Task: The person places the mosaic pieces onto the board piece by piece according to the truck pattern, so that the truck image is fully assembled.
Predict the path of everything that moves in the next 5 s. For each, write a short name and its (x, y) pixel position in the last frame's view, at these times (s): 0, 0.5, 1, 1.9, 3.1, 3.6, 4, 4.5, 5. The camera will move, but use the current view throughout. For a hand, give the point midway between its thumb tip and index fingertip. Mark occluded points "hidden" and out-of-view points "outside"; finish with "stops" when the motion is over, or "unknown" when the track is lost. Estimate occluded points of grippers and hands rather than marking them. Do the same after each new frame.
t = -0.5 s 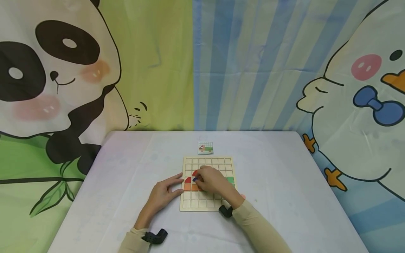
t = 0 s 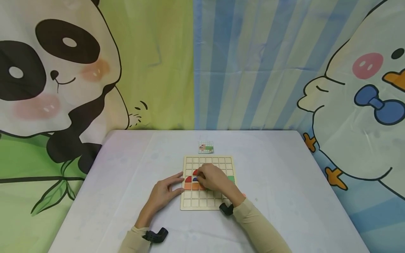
orange round mosaic piece: (244, 195) (244, 195) (244, 195) (244, 195) (246, 195) (246, 194) (246, 194) (242, 193) (231, 193)
right hand: (195, 179) (195, 181) (199, 178) (241, 195) (245, 197) (245, 197) (245, 197) (241, 196) (229, 197)

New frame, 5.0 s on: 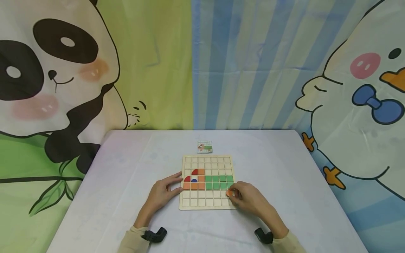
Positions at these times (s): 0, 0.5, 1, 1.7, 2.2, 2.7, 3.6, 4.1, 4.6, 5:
orange round mosaic piece: hidden hidden hidden hidden (243, 203) (244, 203) (243, 205) (244, 206) (240, 202) (225, 197)
right hand: (228, 196) (223, 196) (222, 195) (234, 197) (240, 205) (241, 206) (241, 206) (242, 209) (238, 205) (223, 200)

